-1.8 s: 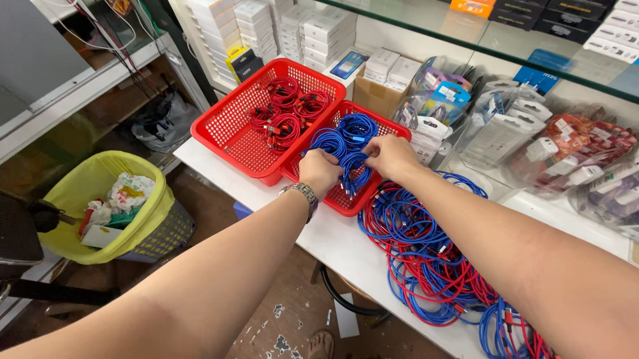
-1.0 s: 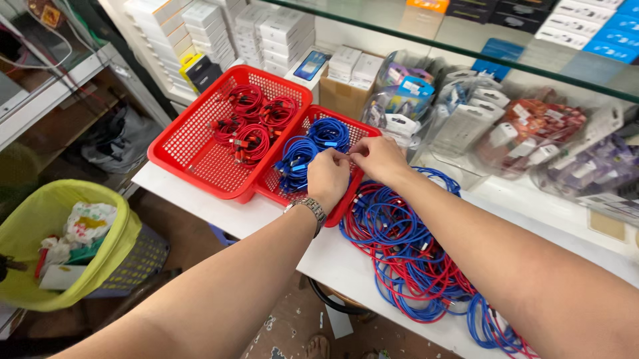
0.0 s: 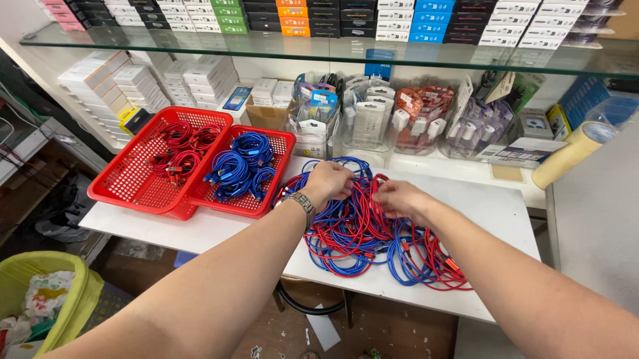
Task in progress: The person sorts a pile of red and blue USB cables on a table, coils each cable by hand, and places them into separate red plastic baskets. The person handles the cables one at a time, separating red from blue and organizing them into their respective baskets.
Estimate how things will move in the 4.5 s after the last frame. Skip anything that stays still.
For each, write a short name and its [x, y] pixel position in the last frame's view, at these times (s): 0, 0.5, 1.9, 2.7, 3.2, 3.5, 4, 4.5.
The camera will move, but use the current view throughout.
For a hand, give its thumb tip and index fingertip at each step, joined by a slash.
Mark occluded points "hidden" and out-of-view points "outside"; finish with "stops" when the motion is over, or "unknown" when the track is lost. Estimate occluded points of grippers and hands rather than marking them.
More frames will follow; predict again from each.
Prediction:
red USB cable: [378, 194] [397, 147] [447, 141] [342, 119] [376, 105] [361, 129] [365, 125] [397, 108]
left hand: [350, 173]/[352, 178] [369, 108]/[388, 124] [361, 128]/[373, 153] [324, 104]/[345, 106] [340, 142]/[339, 149] [356, 157]/[350, 157] [352, 118]/[353, 126] [304, 100]/[310, 107]
right hand: [371, 198]/[373, 199] [405, 140]/[399, 147] [441, 106]/[424, 101] [374, 134]/[369, 122] [413, 56]/[403, 69] [377, 100]/[372, 116] [381, 91]/[371, 80] [447, 118]/[441, 133]

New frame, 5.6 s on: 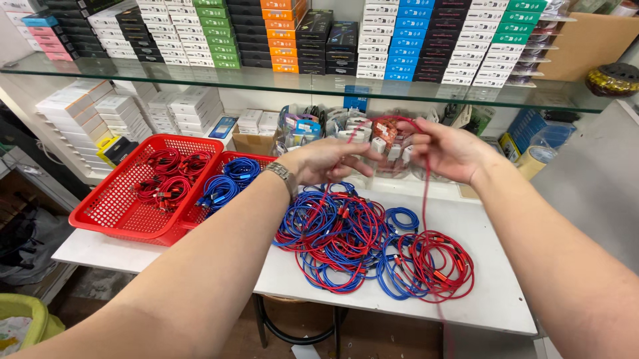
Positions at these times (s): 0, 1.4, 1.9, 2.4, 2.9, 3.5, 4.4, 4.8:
red USB cable: [397, 124] [369, 126] [374, 159] [387, 131] [353, 164] [342, 154] [336, 154] [369, 177]
left hand: [365, 144]/[375, 157] [351, 82]/[364, 80] [369, 145]/[372, 160] [375, 92]/[394, 103] [356, 155]/[357, 184] [360, 128]/[367, 141] [352, 152]/[353, 160] [374, 156]/[378, 181]
right hand: [418, 123]/[395, 133] [378, 181]/[368, 185] [401, 157]/[389, 170] [393, 163]/[382, 164] [399, 146]/[386, 155] [353, 194]/[336, 207] [360, 196]/[347, 208] [410, 163]/[403, 173]

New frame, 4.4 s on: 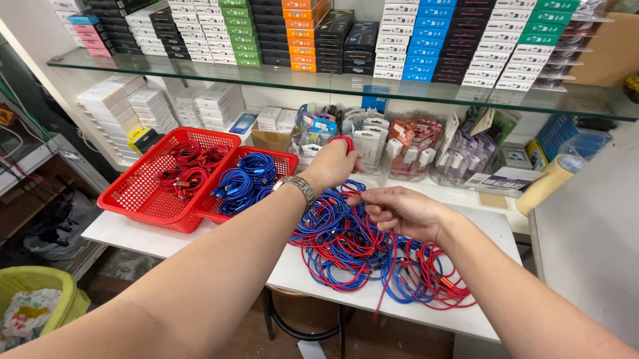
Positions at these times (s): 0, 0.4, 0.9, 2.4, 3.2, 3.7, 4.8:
red USB cable: [345, 152] [376, 175] [365, 145] [399, 179] [400, 178] [392, 164] [333, 167]
left hand: [362, 150]/[363, 158] [381, 154]/[383, 178] [386, 145]/[388, 155] [414, 156]/[413, 174] [406, 154]/[403, 159] [392, 159]/[392, 151] [320, 165]/[317, 160]
right hand: [366, 193]/[353, 204] [419, 163]/[411, 172] [375, 204]/[363, 212] [408, 174]/[416, 164] [400, 164]/[404, 164] [402, 158]/[400, 160] [345, 161]/[343, 162]

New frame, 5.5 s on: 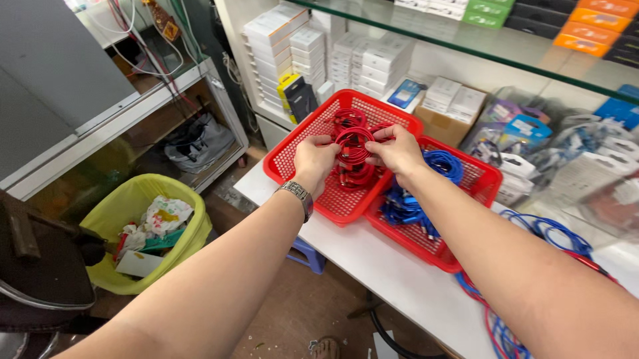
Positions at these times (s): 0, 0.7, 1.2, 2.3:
red USB cable: [353, 146] [336, 147] [330, 148] [330, 148]
left hand: [338, 148]/[332, 139] [322, 133]/[313, 129] [450, 135]/[453, 136] [591, 291]/[568, 271]
right hand: [370, 145]/[375, 137] [359, 132]/[360, 128] [456, 149]/[447, 153] outside

